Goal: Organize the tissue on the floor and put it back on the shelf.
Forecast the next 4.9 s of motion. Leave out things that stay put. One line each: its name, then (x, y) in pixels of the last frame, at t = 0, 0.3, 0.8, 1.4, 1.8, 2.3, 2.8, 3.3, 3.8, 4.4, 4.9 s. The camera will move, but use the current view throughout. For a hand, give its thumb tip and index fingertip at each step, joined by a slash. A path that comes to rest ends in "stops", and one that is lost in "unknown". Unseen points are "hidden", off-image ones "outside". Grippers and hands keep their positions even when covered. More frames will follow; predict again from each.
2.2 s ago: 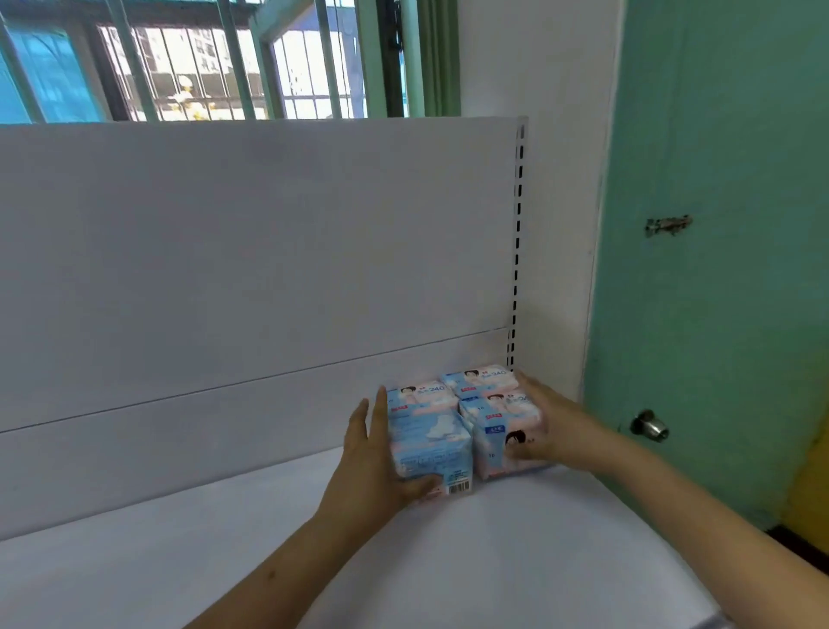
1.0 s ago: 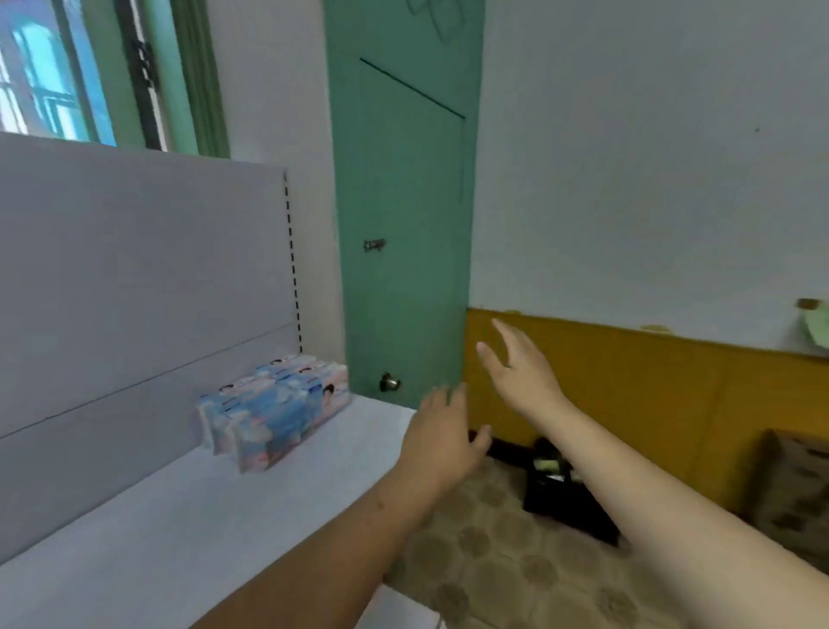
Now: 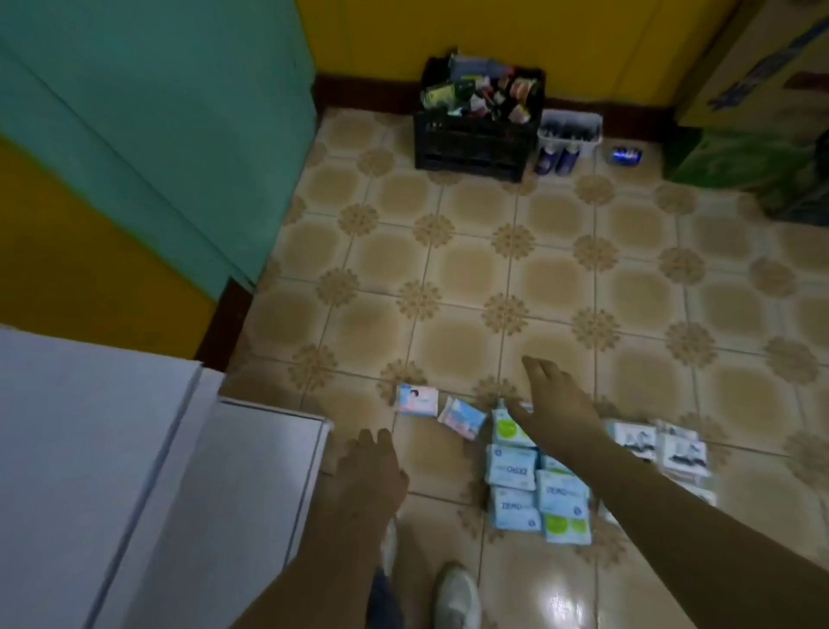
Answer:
pink 240 tissue pack: (417, 399) (417, 399) (425, 392) (475, 198) hidden hidden hidden hidden hidden hidden hidden
blue and pink tissue pack: (461, 418) (461, 418) (457, 397) (634, 87) hidden hidden hidden hidden hidden hidden hidden
left hand: (401, 471)/(385, 436) (425, 408)/(422, 382) (413, 407)/(421, 371) (435, 237)/(439, 130) unknown
right hand: (507, 399)/(528, 354) (461, 435)/(473, 399) (460, 414)/(467, 382) (639, 139)/outside unknown

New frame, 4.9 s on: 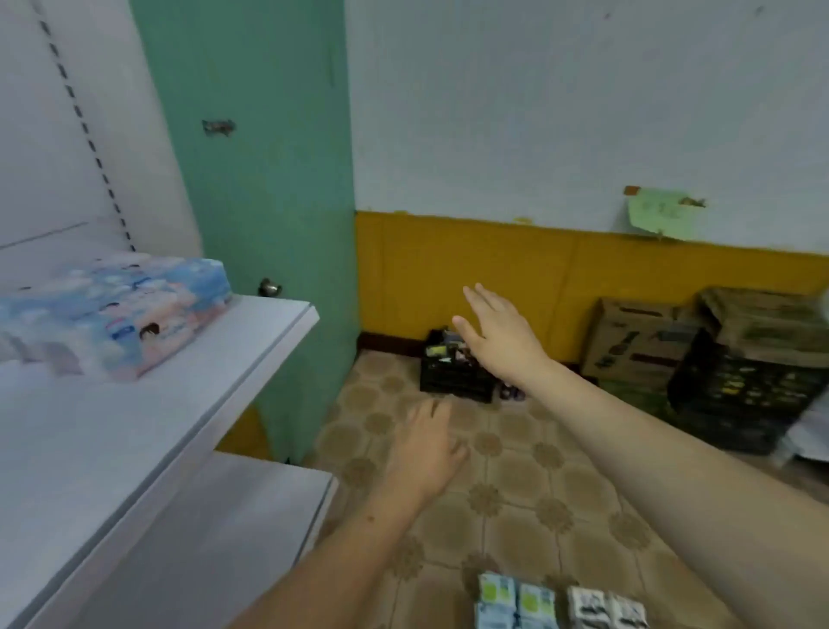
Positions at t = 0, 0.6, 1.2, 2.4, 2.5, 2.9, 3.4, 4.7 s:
white cat-print tissue pack: hidden outside outside (661, 584) (678, 554) (674, 474) outside hidden
white cat-print tissue pack: hidden outside outside (714, 620) (735, 590) (776, 488) (610, 595) hidden
left hand: (464, 437)/(451, 395) outside/(687, 576) outside (660, 605)/(647, 559) (686, 579)/(663, 536) (694, 486)/(625, 458) outside unknown
right hand: (453, 317)/(466, 287) (769, 505)/(777, 483) outside/(812, 599) outside/(714, 591) (757, 621)/(741, 569) (805, 534)/(794, 461) (703, 625)/(630, 429) unknown

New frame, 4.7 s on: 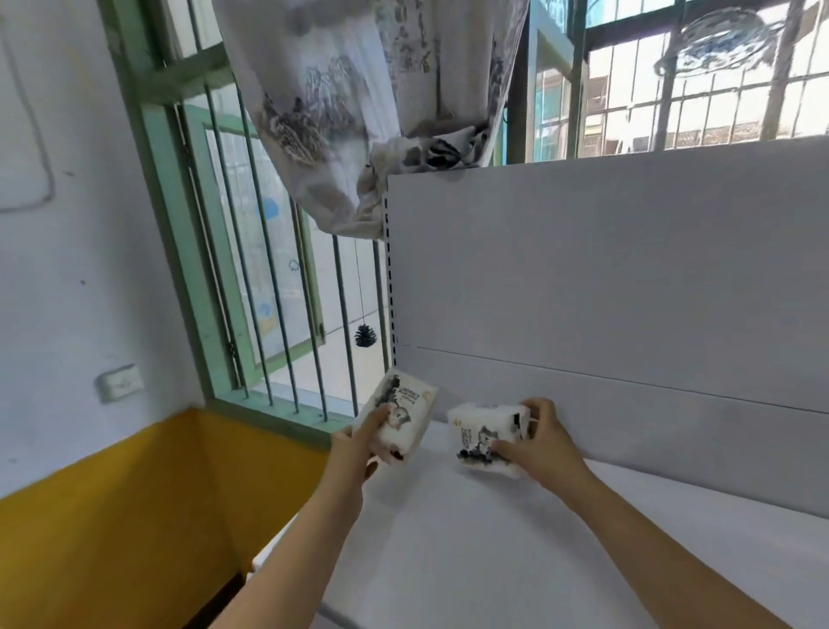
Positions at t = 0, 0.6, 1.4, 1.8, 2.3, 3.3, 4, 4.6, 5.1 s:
white cat-print tissue pack: (396, 415) (397, 378) (413, 405) (428, 410) (591, 439) outside outside outside outside
white cat-print tissue pack: (488, 438) (489, 407) (459, 419) (487, 424) (692, 467) outside outside outside outside
left hand: (390, 408)/(380, 422) (408, 400)/(412, 396) (415, 418)/(397, 390) (436, 426)/(417, 386) (586, 464)/(571, 390) outside outside outside unknown
right hand: (490, 444)/(518, 409) (403, 379)/(427, 352) (434, 407)/(451, 364) (480, 444)/(495, 391) (680, 502)/(718, 416) outside outside outside unknown

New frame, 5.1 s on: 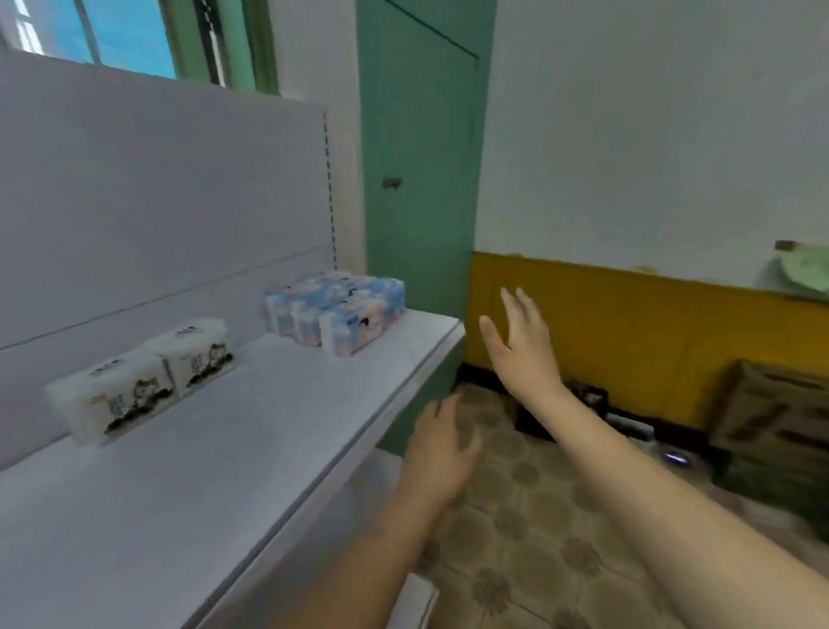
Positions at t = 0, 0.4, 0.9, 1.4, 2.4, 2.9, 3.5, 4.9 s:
white cat-print tissue pack: hidden outside outside outside outside outside (820, 470) (214, 402)
white cat-print tissue pack: hidden outside outside outside outside outside outside (278, 345)
left hand: (482, 426)/(462, 390) outside/(733, 628) outside outside outside outside outside/(798, 453) (239, 405)/(166, 390)
right hand: (482, 316)/(504, 289) outside outside outside outside outside outside (283, 367)/(273, 323)

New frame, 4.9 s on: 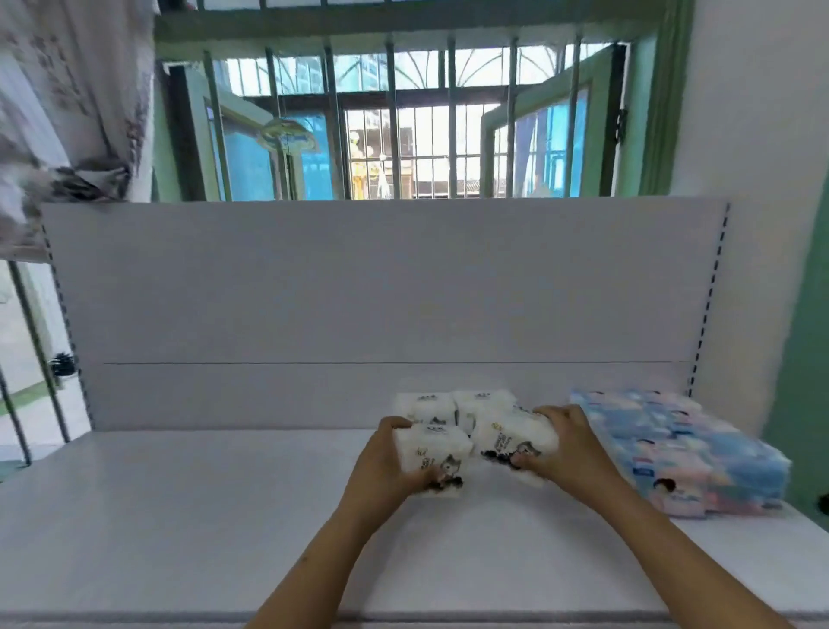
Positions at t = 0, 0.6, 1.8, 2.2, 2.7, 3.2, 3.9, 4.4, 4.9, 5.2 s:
white cat-print tissue pack: (433, 455) (425, 437) (432, 427) stops
white cat-print tissue pack: (514, 438) (489, 438) (494, 427) stops
left hand: (445, 470)/(413, 427) (433, 453)/(401, 404) (613, 531)/(606, 454) unknown
right hand: (511, 462)/(529, 415) (481, 439)/(495, 388) (626, 407)/(651, 367) unknown

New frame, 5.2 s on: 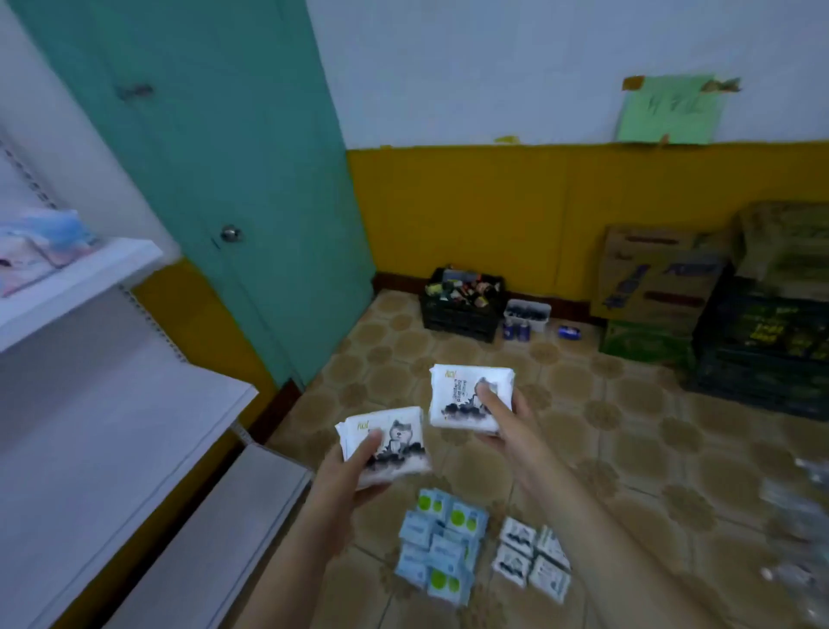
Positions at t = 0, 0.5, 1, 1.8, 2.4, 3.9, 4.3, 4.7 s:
white cat-print tissue pack: (386, 446) outside outside outside outside outside hidden hidden
white cat-print tissue pack: (470, 398) (31, 361) outside outside outside outside hidden hidden
left hand: (385, 435)/(383, 432) outside outside outside outside (50, 445)/(79, 396) (358, 516)/(362, 469) (523, 556)/(508, 522)
right hand: (474, 387)/(480, 380) (39, 343)/(92, 328) outside outside outside (17, 313)/(91, 274) (391, 375)/(440, 351) (604, 461)/(627, 448)

